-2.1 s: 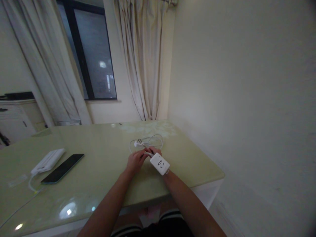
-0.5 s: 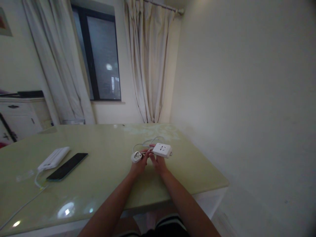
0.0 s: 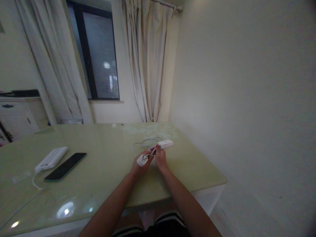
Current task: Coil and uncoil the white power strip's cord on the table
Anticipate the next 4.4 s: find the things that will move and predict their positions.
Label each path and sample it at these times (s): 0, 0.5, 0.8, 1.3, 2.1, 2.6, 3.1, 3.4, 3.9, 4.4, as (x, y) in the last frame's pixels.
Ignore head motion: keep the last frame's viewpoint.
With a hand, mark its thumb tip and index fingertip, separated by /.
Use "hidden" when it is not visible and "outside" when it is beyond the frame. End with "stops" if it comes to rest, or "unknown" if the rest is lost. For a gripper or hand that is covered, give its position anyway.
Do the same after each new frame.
white power strip with cord: (159, 146) (158, 146) (156, 147) (152, 148) (153, 146) (145, 147) (147, 152) (151, 158) (148, 149) (147, 149)
left hand: (153, 156)/(154, 154) (150, 154)/(152, 153) (151, 157)/(153, 156) (154, 162)/(155, 160) (151, 158)/(155, 154) (139, 150)/(139, 149) (141, 150)/(138, 150) (145, 150)/(145, 150) (147, 148)/(150, 151) (123, 141)/(126, 155)
right hand: (157, 144)/(151, 151) (156, 144)/(152, 154) (155, 145)/(153, 158) (151, 149)/(152, 159) (153, 147)/(151, 155) (150, 149)/(149, 149) (153, 148)/(152, 145) (156, 147)/(157, 151) (150, 152)/(148, 151) (150, 154)/(153, 155)

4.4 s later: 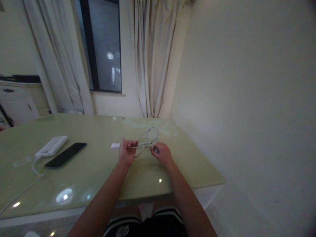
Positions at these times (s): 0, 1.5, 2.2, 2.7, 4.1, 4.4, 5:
white power strip with cord: (148, 144) (150, 151) (156, 148) (152, 142) (142, 142) (131, 143) (119, 146)
left hand: (124, 134)/(126, 148) (118, 140)/(113, 156) (132, 137)/(134, 137) (139, 139)/(141, 141) (138, 151)/(142, 143) (127, 147)/(131, 141) (140, 149)/(145, 141)
right hand: (150, 150)/(152, 150) (166, 150)/(170, 152) (157, 135)/(154, 137) (158, 130)/(159, 133) (156, 140)/(153, 140) (156, 140)/(153, 140) (154, 141)/(151, 141)

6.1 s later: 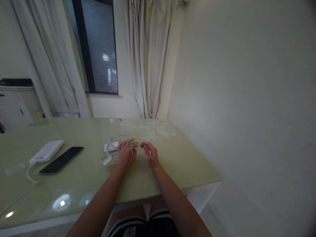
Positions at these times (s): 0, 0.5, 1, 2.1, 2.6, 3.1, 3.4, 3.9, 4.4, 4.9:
white power strip with cord: (115, 147) (113, 147) (113, 147) (113, 147) (113, 147) (113, 147) (113, 147) (112, 146) (129, 143) (136, 143)
left hand: (133, 148)/(138, 146) (135, 150)/(140, 149) (140, 153)/(142, 156) (136, 148)/(138, 147) (140, 149)/(139, 156) (140, 150)/(140, 156) (140, 150)/(140, 157) (128, 147)/(126, 141) (138, 148)/(141, 145) (142, 150)/(145, 147)
right hand: (145, 146)/(141, 144) (145, 143)/(141, 151) (144, 144)/(142, 156) (145, 143)/(143, 152) (139, 148)/(136, 156) (140, 148)/(137, 158) (140, 149)/(138, 159) (142, 146)/(139, 158) (150, 142)/(148, 144) (152, 143)/(150, 144)

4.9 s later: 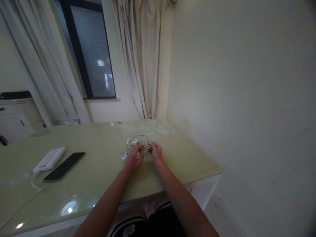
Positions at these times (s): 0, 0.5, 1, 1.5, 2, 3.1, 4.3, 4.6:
white power strip with cord: (135, 144) (147, 142) (149, 141) (147, 143) (147, 144) (152, 146) stops
left hand: (142, 151)/(145, 147) (141, 152)/(139, 149) (142, 148)/(141, 152) (133, 143)/(132, 143) (134, 147)/(132, 141) (136, 149)/(136, 148) (145, 154)/(145, 157) (145, 156)/(144, 156)
right hand: (152, 142)/(150, 144) (163, 141)/(157, 141) (159, 139)/(160, 138) (156, 138)/(158, 139) (149, 144)/(152, 144) (174, 139)/(169, 142) (163, 140)/(166, 139) (166, 137)/(164, 141)

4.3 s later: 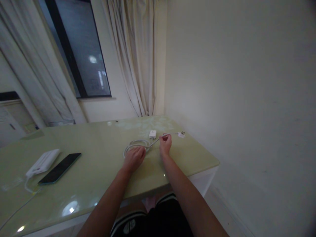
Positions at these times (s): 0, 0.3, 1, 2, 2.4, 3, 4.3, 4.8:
white power strip with cord: (149, 142) (148, 143) (147, 143) (143, 142) (141, 144) stops
left hand: (144, 151)/(143, 154) (143, 153)/(142, 153) (142, 149)/(144, 145) (138, 145)/(140, 144) (137, 146)/(137, 144) (138, 147)/(139, 146) (135, 146)/(135, 145) (140, 149)/(140, 147)
right hand: (160, 136)/(164, 135) (163, 133)/(162, 137) (151, 137)/(151, 140) (155, 136)/(154, 137) (148, 138)/(147, 141) (148, 140)/(150, 135) (143, 145)/(143, 143) (145, 146)/(144, 147)

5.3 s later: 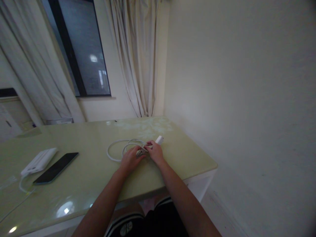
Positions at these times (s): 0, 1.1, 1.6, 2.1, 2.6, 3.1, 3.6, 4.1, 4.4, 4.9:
white power strip with cord: (143, 145) (146, 145) (146, 144) (147, 144) (143, 140) (151, 134) (163, 126) (156, 131) (153, 137) (149, 141)
left hand: (143, 155)/(142, 150) (133, 146)/(130, 144) (141, 154)/(138, 155) (121, 143)/(124, 147) (121, 141)/(122, 145) (119, 142)/(121, 146) (128, 144)/(130, 152) (136, 152)/(136, 151) (140, 137)/(140, 135) (143, 127)/(144, 129)
right hand: (145, 146)/(146, 144) (152, 144)/(149, 141) (150, 143)/(149, 143) (155, 142)/(153, 141) (160, 136)/(161, 134) (172, 111)/(173, 113) (183, 100)/(184, 101) (166, 105)/(166, 103) (160, 111)/(157, 107) (148, 131)/(144, 132)

